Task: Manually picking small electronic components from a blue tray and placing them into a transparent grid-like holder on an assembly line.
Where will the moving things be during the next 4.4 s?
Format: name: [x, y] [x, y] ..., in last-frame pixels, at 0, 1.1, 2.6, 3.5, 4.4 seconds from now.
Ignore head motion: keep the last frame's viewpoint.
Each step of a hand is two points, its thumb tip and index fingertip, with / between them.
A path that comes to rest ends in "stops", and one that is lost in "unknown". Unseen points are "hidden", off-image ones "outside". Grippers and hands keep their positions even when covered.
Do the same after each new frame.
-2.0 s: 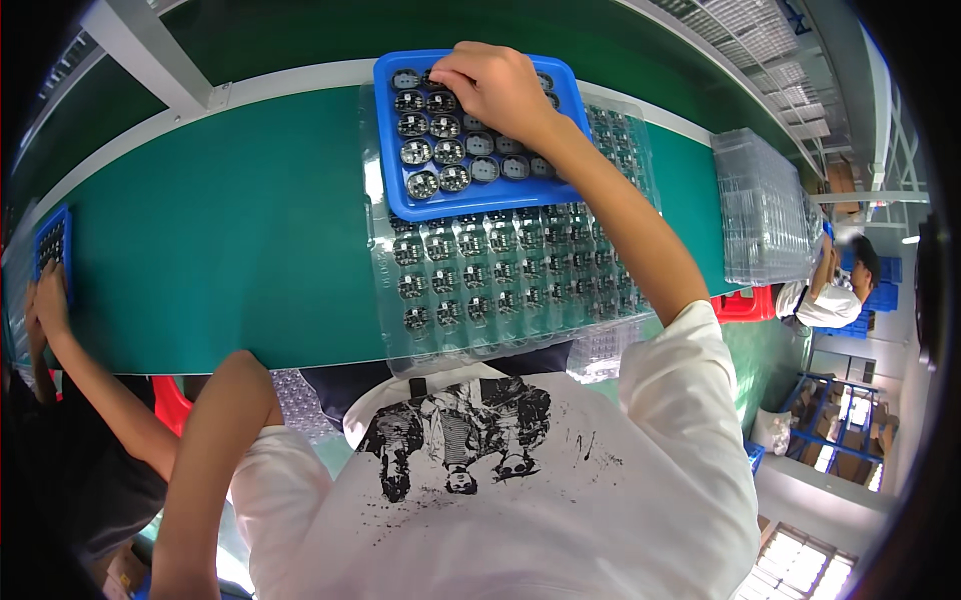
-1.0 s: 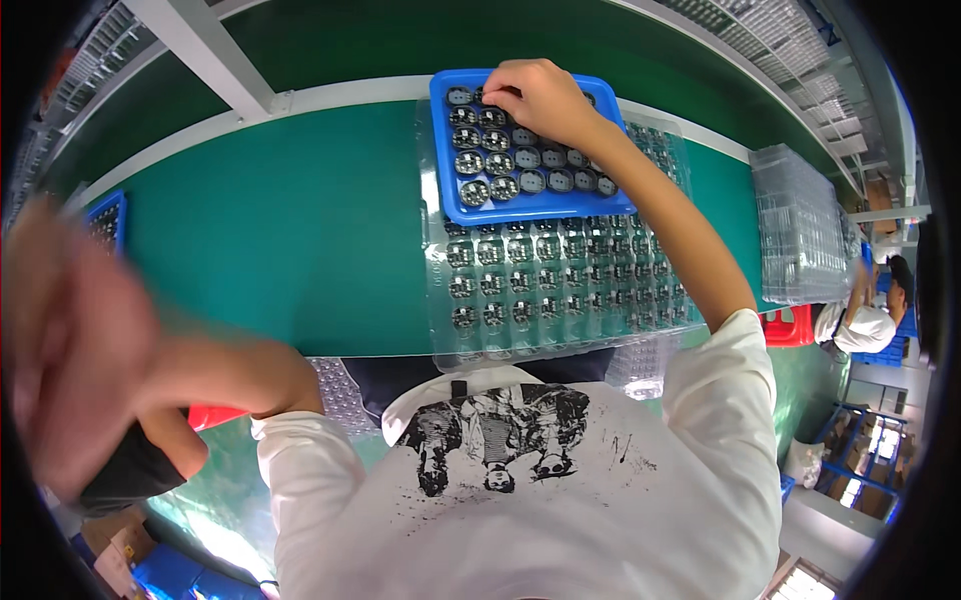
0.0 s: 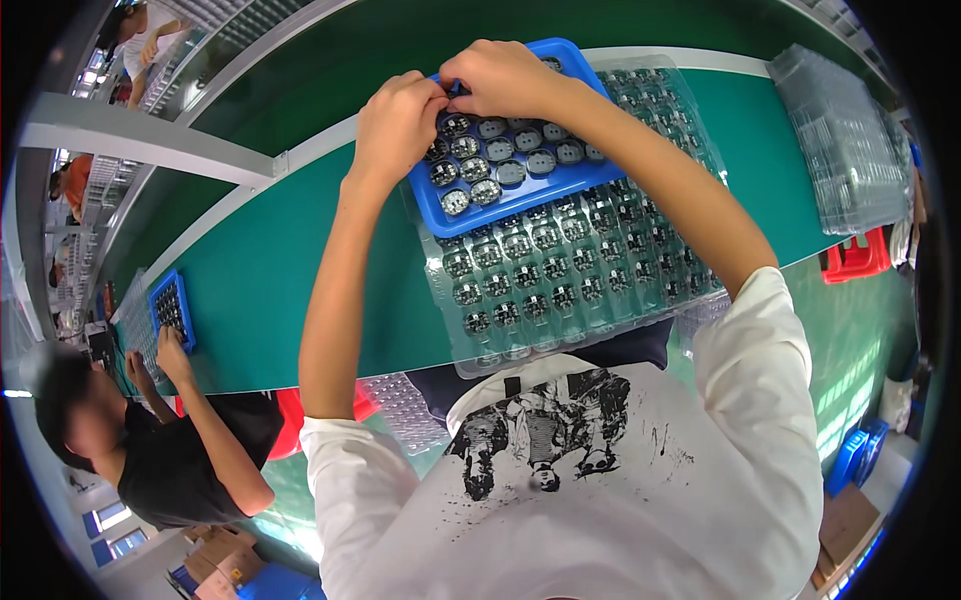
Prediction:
left hand: [436, 99]/[437, 98] [431, 100]/[431, 100] [434, 102]/[431, 103] [576, 228]/[577, 211] [669, 287]/[663, 280]
right hand: [453, 105]/[453, 91] [448, 109]/[445, 93] [449, 116]/[446, 92] [642, 141]/[643, 132] [745, 279]/[737, 263]

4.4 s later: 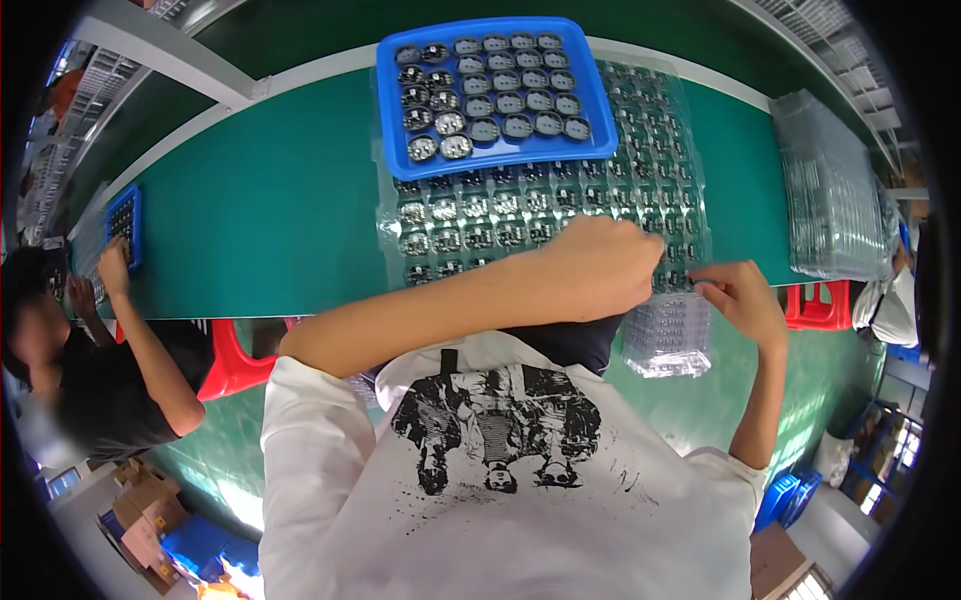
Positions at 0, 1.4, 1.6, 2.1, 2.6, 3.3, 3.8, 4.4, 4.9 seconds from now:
small round black circuit board: hidden [693, 273] [693, 273] [693, 270] [698, 182] [500, 40] stops
left hand: [626, 277]/[622, 269] [408, 54]/[403, 55] [406, 58]/[404, 52] [593, 272]/[601, 261] [646, 303]/[647, 292] [650, 294]/[662, 285] [652, 295]/[663, 288] [631, 290]/[628, 281] [455, 36]/[455, 30]
right hand: [705, 292]/[699, 274] [702, 271]/[701, 269] [703, 272]/[701, 267] [698, 264]/[699, 262] [713, 189]/[709, 182] [517, 32]/[515, 33] [510, 33]/[515, 34] [515, 43]/[513, 41] [636, 93]/[629, 83]

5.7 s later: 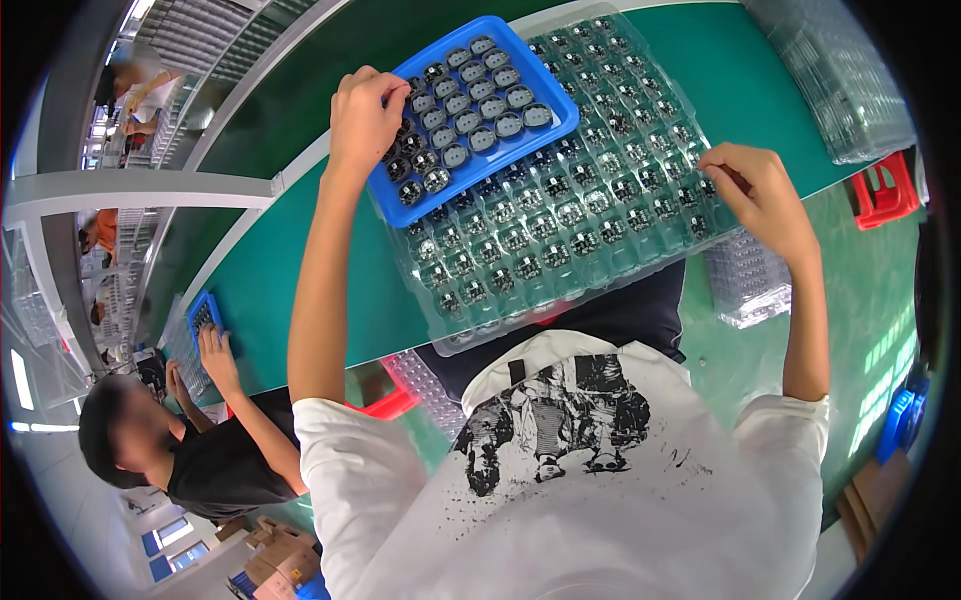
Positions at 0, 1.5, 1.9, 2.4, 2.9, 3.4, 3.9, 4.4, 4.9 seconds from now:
small round black circuit board: hidden [699, 228] [712, 225] [657, 153] [463, 75] [456, 81] [453, 82] [455, 84] [446, 86]
left hand: [402, 90]/[400, 90] [452, 257]/[449, 247] [443, 314]/[442, 298] [466, 315]/[456, 316] [473, 322]/[473, 316] [475, 314]/[470, 319] [474, 314]/[468, 321] [471, 328]/[468, 315] [440, 280]/[434, 283]
right hand: [715, 167]/[710, 165] [722, 255]/[705, 222] [728, 234]/[714, 217] [675, 154]/[669, 156] [472, 65]/[470, 61] [465, 75]/[467, 72] [465, 71]/[464, 68] [471, 72]/[471, 71] [499, 61]/[481, 45]

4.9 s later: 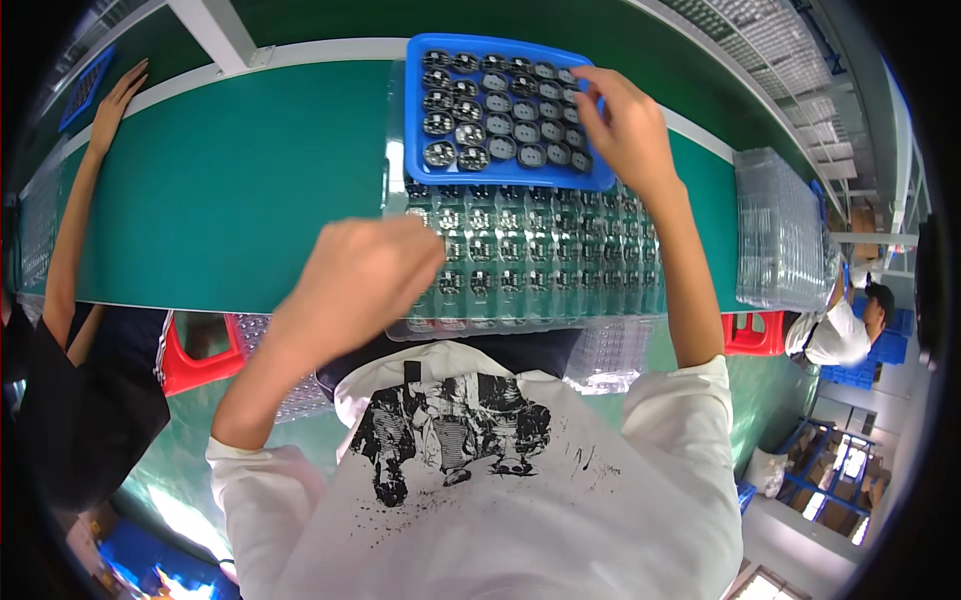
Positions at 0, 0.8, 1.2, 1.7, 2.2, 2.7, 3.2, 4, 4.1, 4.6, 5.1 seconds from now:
small round black circuit board: hidden [491, 82] [487, 81] [488, 78] [555, 110] [569, 173] [571, 189] [567, 195] [567, 195] [558, 171] [554, 208]
round grey plastic housing: [494, 82] [494, 82] [494, 82] [495, 82] [580, 116] [595, 182] [592, 196] [591, 202] [591, 203] [596, 210] [592, 228]
left hand: [428, 256]/[418, 256] [475, 79]/[476, 77] [469, 79]/[471, 76] [464, 75]/[470, 78] [531, 109]/[541, 102] [542, 178]/[558, 173] [546, 192]/[562, 191] [545, 203]/[555, 197] [543, 204]/[553, 198] [538, 176]/[544, 174] [558, 180]/[546, 197]
right hand: [580, 100]/[578, 79] [686, 270]/[685, 262] [684, 266]/[682, 259] [678, 257]/[678, 250] [544, 138]/[566, 93] [547, 203]/[571, 159] [551, 215]/[570, 175] [549, 224]/[564, 173] [548, 226]/[564, 174] [555, 242]/[567, 183] [551, 267]/[567, 207]

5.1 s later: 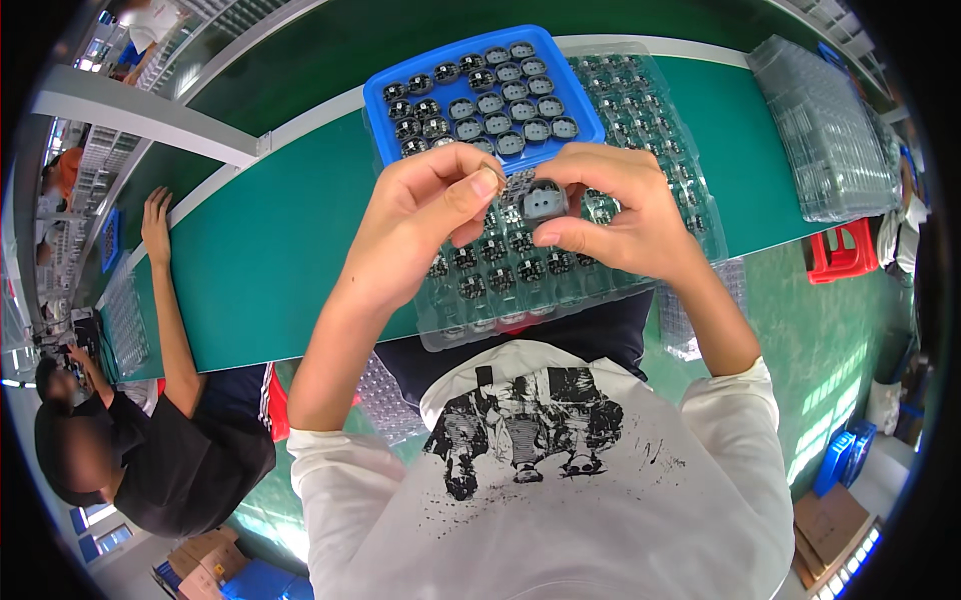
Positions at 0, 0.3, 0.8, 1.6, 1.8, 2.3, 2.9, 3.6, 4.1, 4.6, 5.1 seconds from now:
small round black circuit board: [508, 195] [530, 205] [542, 211] [560, 229] [560, 239] [562, 259] [535, 237] [470, 92] [458, 87] stops
round grey plastic housing: [544, 202] [544, 220] [550, 224] [564, 230] [563, 240] [565, 260] [539, 238] [472, 93] [460, 88] [459, 90] [452, 92]
left hand: [494, 168]/[501, 186] [517, 189]/[510, 210] [525, 201]/[514, 210] [538, 253]/[545, 237] [533, 277]/[545, 236] [553, 263]/[538, 270] [530, 243]/[515, 255] [353, 143]/[357, 141] [330, 147]/[336, 141] [330, 145]/[337, 140] [323, 133]/[330, 129]
right hand: [531, 252]/[533, 187] [534, 271]/[534, 206] [536, 276]/[537, 206] [549, 274]/[550, 196] [549, 274]/[543, 202] [550, 315]/[527, 225] [546, 258]/[521, 217] [484, 111]/[470, 80] [473, 90]/[465, 65] [472, 84]/[468, 76] [470, 62]/[469, 51]

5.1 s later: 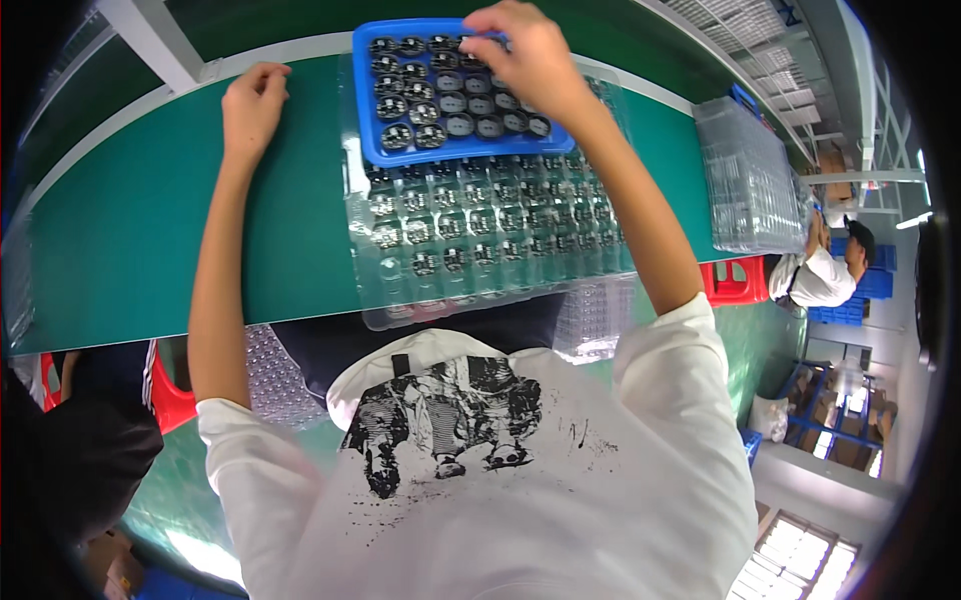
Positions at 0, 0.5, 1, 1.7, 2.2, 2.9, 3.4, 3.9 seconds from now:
small round black circuit board: hidden [648, 241] [640, 233] [631, 216] [460, 72] [459, 80] stops
left hand: [278, 73]/[285, 72] [284, 25]/[287, 21] [284, 25]/[289, 19] [290, 26]/[298, 23] [298, 22]/[304, 23] unknown
right hand: [475, 41]/[478, 30] [654, 245]/[650, 235] [652, 246]/[649, 237] [646, 227]/[642, 221] [476, 76]/[475, 70] [475, 83]/[474, 78] [499, 70]/[493, 63] [506, 85]/[502, 78]

